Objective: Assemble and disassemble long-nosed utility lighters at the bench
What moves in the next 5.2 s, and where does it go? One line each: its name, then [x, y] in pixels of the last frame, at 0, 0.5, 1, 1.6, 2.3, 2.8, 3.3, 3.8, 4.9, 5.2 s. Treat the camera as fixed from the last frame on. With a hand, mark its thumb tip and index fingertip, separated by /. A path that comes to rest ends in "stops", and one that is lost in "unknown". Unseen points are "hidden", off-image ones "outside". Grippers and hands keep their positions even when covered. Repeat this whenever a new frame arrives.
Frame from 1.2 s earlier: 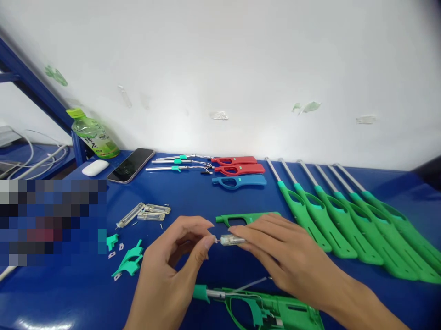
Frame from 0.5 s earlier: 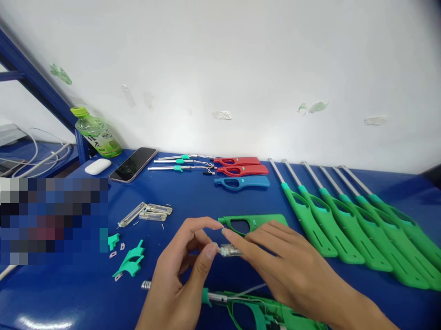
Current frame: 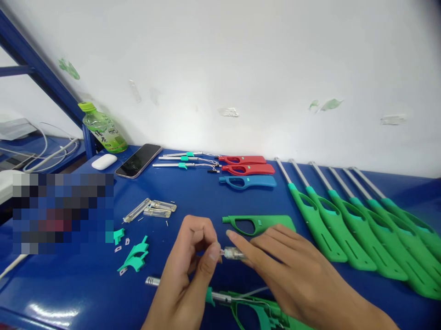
clear lighter fuel tank: [234, 253] [229, 261] [228, 263] [302, 235] [282, 279] [296, 279] [291, 285] [288, 288] [286, 290] [287, 286]
left hand: [218, 237]/[215, 253] [221, 238]/[200, 255] [222, 243]/[202, 257] [227, 258]/[231, 262] [249, 283]/[265, 275] [251, 280]/[273, 283] [250, 281]/[273, 286] [254, 281]/[276, 287] [249, 285]/[272, 293] [251, 280]/[271, 284]
right hand: [265, 255]/[229, 237] [263, 265]/[226, 246] [264, 267]/[227, 249] [279, 253]/[289, 258] [287, 278]/[286, 295] [298, 276]/[321, 310] [285, 280]/[313, 309] [284, 286]/[305, 310] [281, 295]/[285, 302] [282, 290]/[282, 293]

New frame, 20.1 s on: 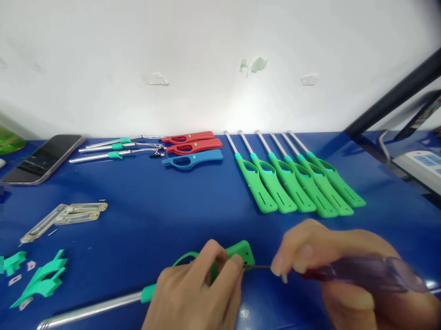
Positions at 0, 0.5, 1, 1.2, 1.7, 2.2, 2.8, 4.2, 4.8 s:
green lighter cover shell: [215, 266] [211, 265] stops
purple and red screwdriver: [327, 272] [304, 259] [284, 248] [280, 254] [272, 246] [273, 260] [267, 257] [265, 253] [268, 270]
left hand: [227, 266]/[237, 269] [235, 259]/[245, 268] [238, 257]/[247, 262] [242, 263]/[246, 239] [239, 266]/[244, 243] [240, 266]/[244, 244] [238, 267]/[243, 243] [239, 269]/[244, 248] [238, 270]/[245, 251]

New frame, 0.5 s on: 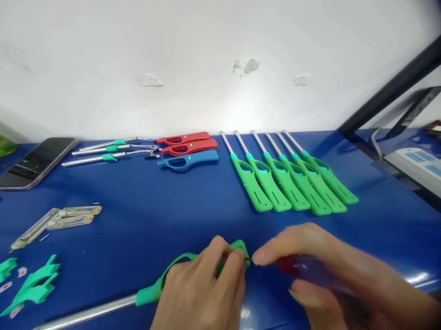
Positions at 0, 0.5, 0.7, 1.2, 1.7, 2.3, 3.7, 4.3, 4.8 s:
purple and red screwdriver: [292, 257] [273, 246] [270, 253] [264, 245] [264, 259] [257, 256] [257, 252] [259, 269] [257, 256]
left hand: [230, 259]/[241, 268] [233, 257]/[242, 261] [237, 263]/[242, 239] [235, 266]/[240, 243] [236, 266]/[239, 243] [234, 267]/[239, 243] [235, 269]/[241, 248] [234, 270]/[241, 251] [235, 269]/[238, 245]

